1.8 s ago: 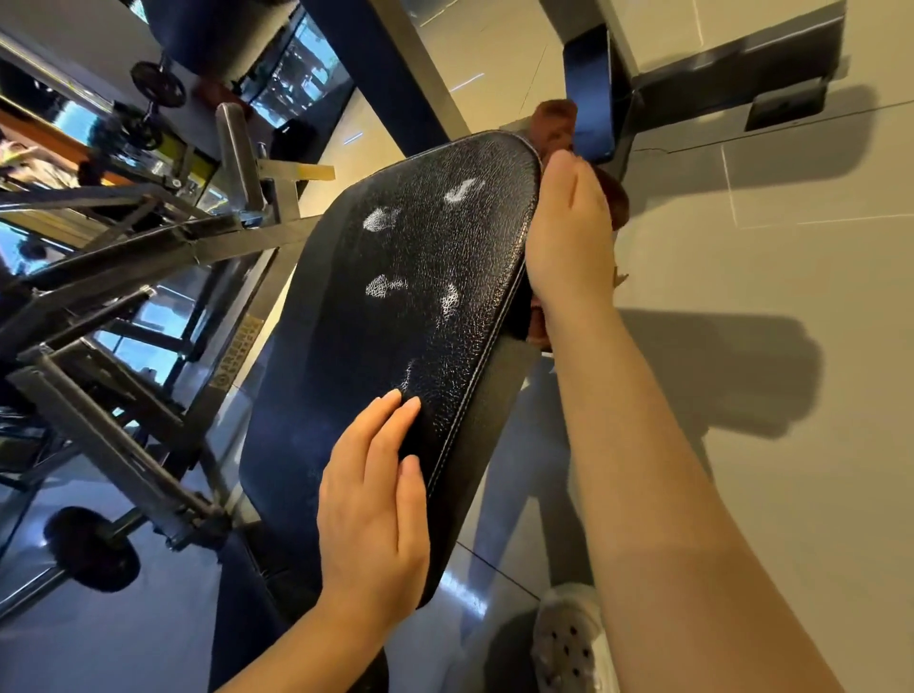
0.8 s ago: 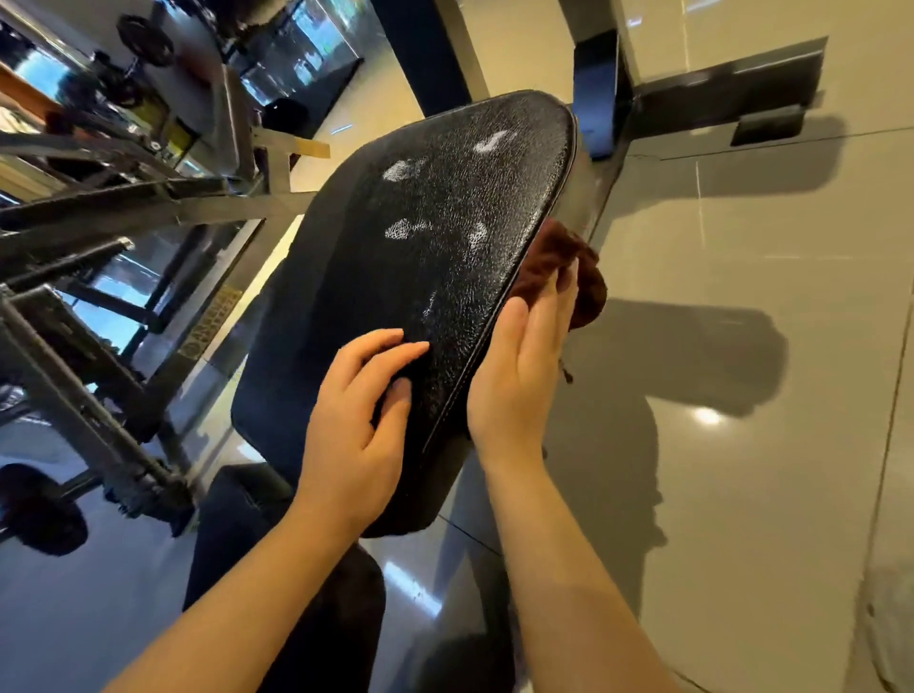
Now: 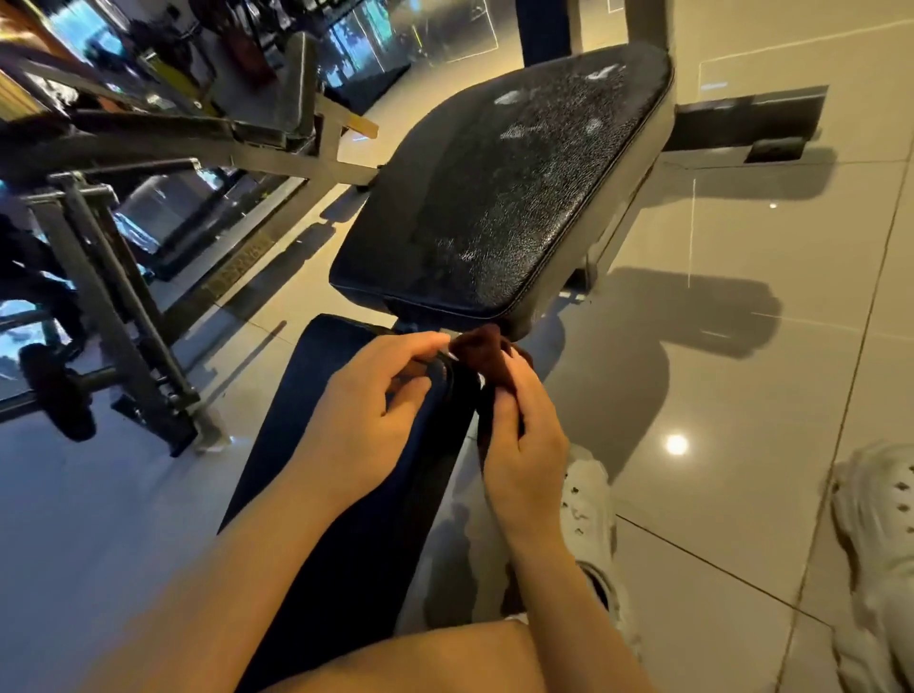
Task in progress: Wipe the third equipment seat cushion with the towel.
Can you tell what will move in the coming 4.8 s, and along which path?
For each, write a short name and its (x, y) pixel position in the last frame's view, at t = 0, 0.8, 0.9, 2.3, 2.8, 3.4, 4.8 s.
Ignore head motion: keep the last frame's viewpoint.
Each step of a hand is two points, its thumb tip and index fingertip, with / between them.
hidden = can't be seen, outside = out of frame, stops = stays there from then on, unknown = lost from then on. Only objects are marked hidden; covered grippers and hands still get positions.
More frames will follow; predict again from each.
brown towel: (486, 353) (566, 283) (554, 306) (516, 311) (499, 253) (488, 377) (477, 282)
left hand: (421, 380)/(451, 334) (472, 336)/(479, 277) (475, 337)/(490, 301) (473, 225)/(480, 189) (438, 178)/(413, 168) (429, 347)/(420, 340) (388, 320)/(380, 303)
right hand: (503, 389)/(505, 348) (548, 309)/(566, 280) (527, 333)/(546, 309) (505, 230)/(455, 152) (533, 99)/(527, 104) (627, 247)/(621, 255) (426, 237)/(433, 205)

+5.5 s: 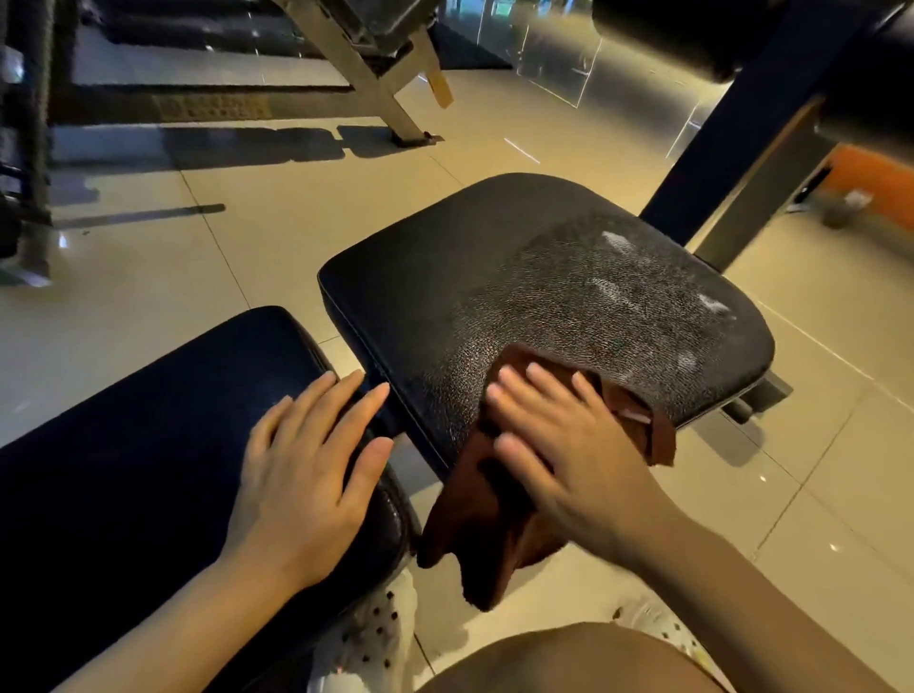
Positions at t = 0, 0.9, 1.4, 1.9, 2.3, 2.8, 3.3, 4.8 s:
brown towel: (521, 464) (515, 465) (515, 456) (566, 438) (585, 421) (589, 434) (594, 421) (650, 381)
left hand: (380, 433)/(382, 385) (396, 461)/(427, 403) (390, 465)/(418, 407) (394, 451)/(418, 389) (480, 396)/(484, 345) (520, 364)/(526, 339) (523, 373)/(520, 360) (549, 305)/(531, 293)
right hand: (495, 440)/(480, 376) (467, 424)/(477, 377) (516, 409)/(529, 376) (499, 404)/(501, 344) (638, 346)/(677, 317) (545, 424)/(560, 435) (628, 363)/(673, 332) (673, 294)/(689, 265)

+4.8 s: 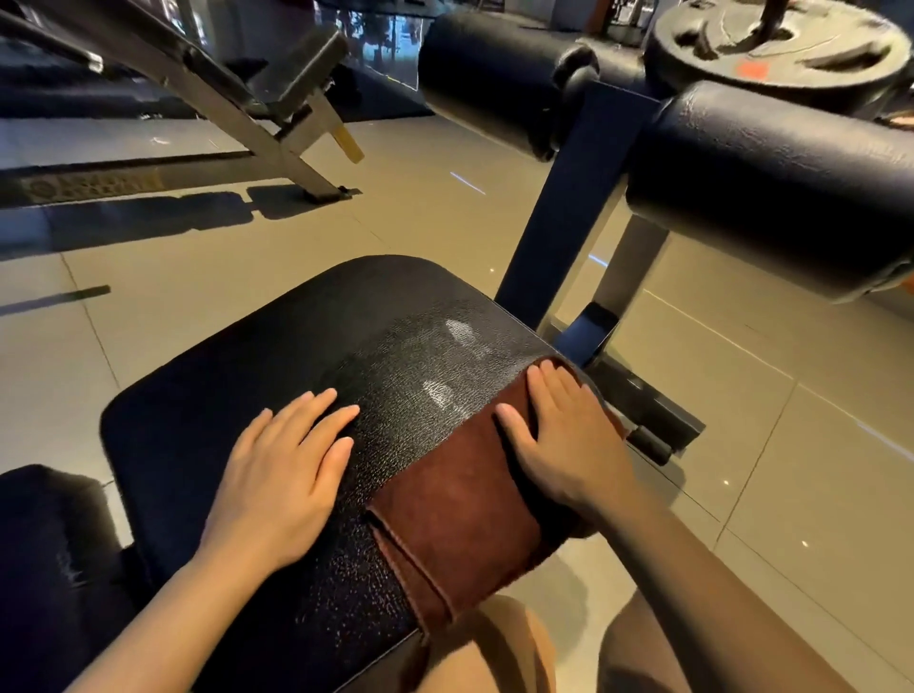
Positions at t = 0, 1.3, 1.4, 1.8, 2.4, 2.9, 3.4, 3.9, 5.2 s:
brown towel: (488, 493) (490, 471) (490, 470) (509, 456) (530, 501) (503, 516) (458, 466) (479, 472) (480, 512)
left hand: (346, 437)/(353, 407) (363, 441)/(357, 419) (430, 474)/(421, 423) (512, 515)/(524, 497) (522, 593)/(532, 556) (426, 514)/(420, 480) (325, 428)/(335, 413) (326, 395)/(358, 371) (255, 536)/(274, 502)
right hand: (499, 397)/(528, 354) (541, 380)/(533, 346) (539, 401)/(527, 365) (539, 421)/(538, 394) (636, 421)/(635, 425) (591, 419)/(570, 399) (568, 391)/(566, 389) (633, 390)/(630, 385) (658, 377)/(679, 366)

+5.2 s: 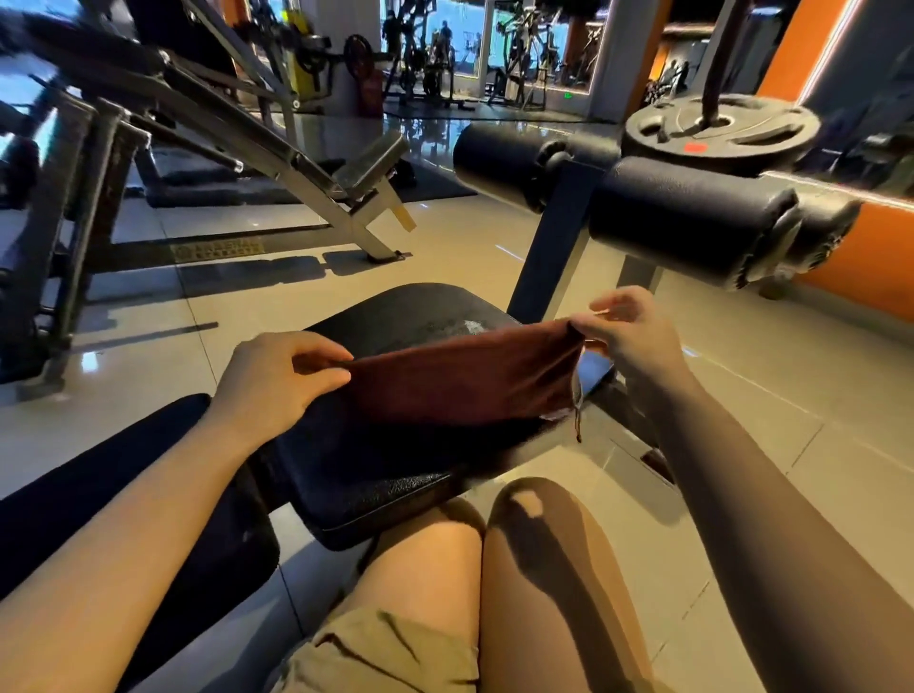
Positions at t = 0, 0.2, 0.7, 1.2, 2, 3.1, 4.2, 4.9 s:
brown towel: (464, 379) (469, 373) (467, 425) (473, 399) (468, 396) (463, 375) (470, 409) (436, 414)
left hand: (348, 374)/(359, 356) (339, 335)/(352, 317) (384, 404)/(389, 380) (390, 377)/(380, 361) (392, 381)/(385, 376) (388, 380)/(383, 378) (393, 393)/(385, 394) (382, 371)/(378, 354)
right hand: (570, 313)/(582, 305) (591, 292)/(584, 273) (518, 335)/(526, 316) (471, 337)/(487, 314) (453, 345)/(466, 323) (456, 330)/(472, 311) (488, 371)/(496, 345) (412, 368)/(428, 343)

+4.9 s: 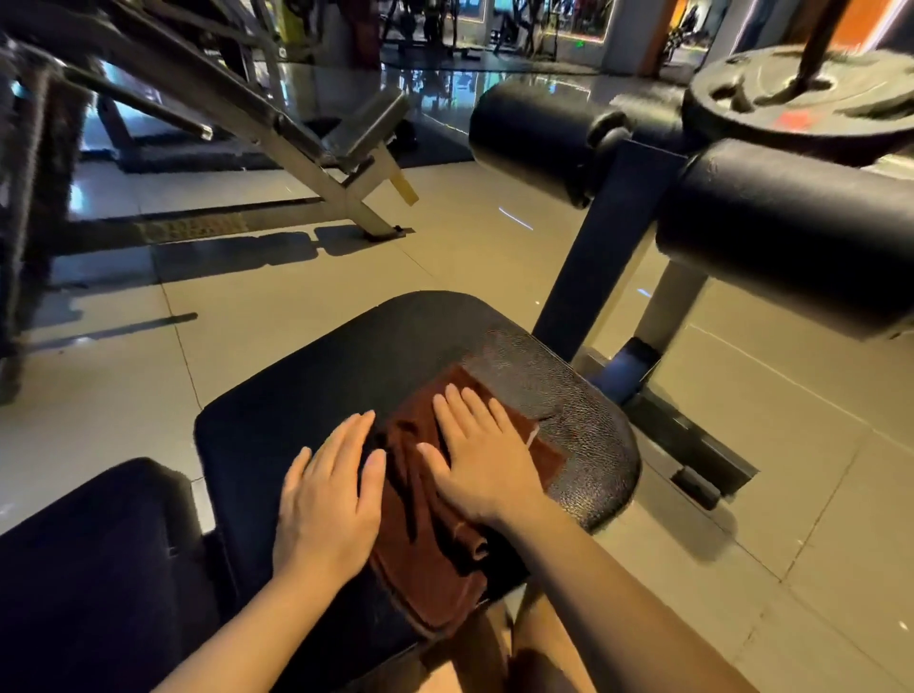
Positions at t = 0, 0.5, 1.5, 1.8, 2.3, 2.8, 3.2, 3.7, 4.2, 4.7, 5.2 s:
brown towel: (450, 493) (479, 460) (448, 511) (466, 410) (431, 498) (377, 571) (393, 554) (315, 657) (333, 619) (417, 473) (391, 479)
left hand: (377, 453)/(372, 410) (385, 461)/(383, 430) (381, 462)/(379, 434) (381, 450)/(375, 411) (374, 476)/(385, 461) (274, 609)/(266, 610) (347, 524)/(385, 488) (249, 663)/(260, 659) (231, 517)/(233, 468) (211, 584)/(214, 519) (204, 574)/(212, 508)
right hand: (418, 435)/(438, 386) (483, 396)/(509, 357) (435, 437)/(467, 386) (468, 357)/(495, 324) (416, 452)/(434, 396) (395, 496)/(406, 452) (396, 580)/(418, 544) outside/(347, 662) (381, 551)/(384, 523) (384, 459)/(403, 403) (345, 464)/(378, 408)

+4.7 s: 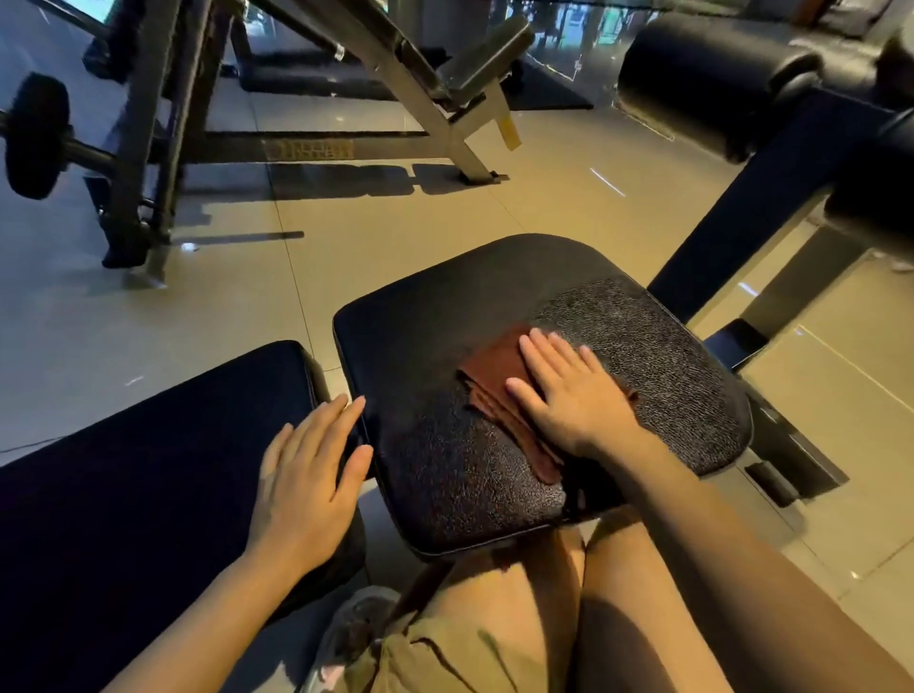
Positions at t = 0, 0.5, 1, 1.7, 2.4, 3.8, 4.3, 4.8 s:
brown towel: (528, 397) (503, 398) (634, 407) (393, 368) (485, 278) (541, 368) (638, 430) (638, 330)
left hand: (362, 445)/(357, 398) (359, 436)/(356, 390) (375, 444)/(371, 400) (371, 434)/(351, 386) (369, 432)/(363, 394) (434, 428)/(420, 388) (489, 430)/(474, 401) (484, 428)/(472, 396)
right hand: (505, 377)/(520, 333) (468, 376)/(498, 334) (606, 378)/(637, 344) (352, 347)/(378, 301) (455, 256)/(488, 238) (535, 349)/(546, 317) (621, 429)/(631, 390) (619, 300)/(651, 290)

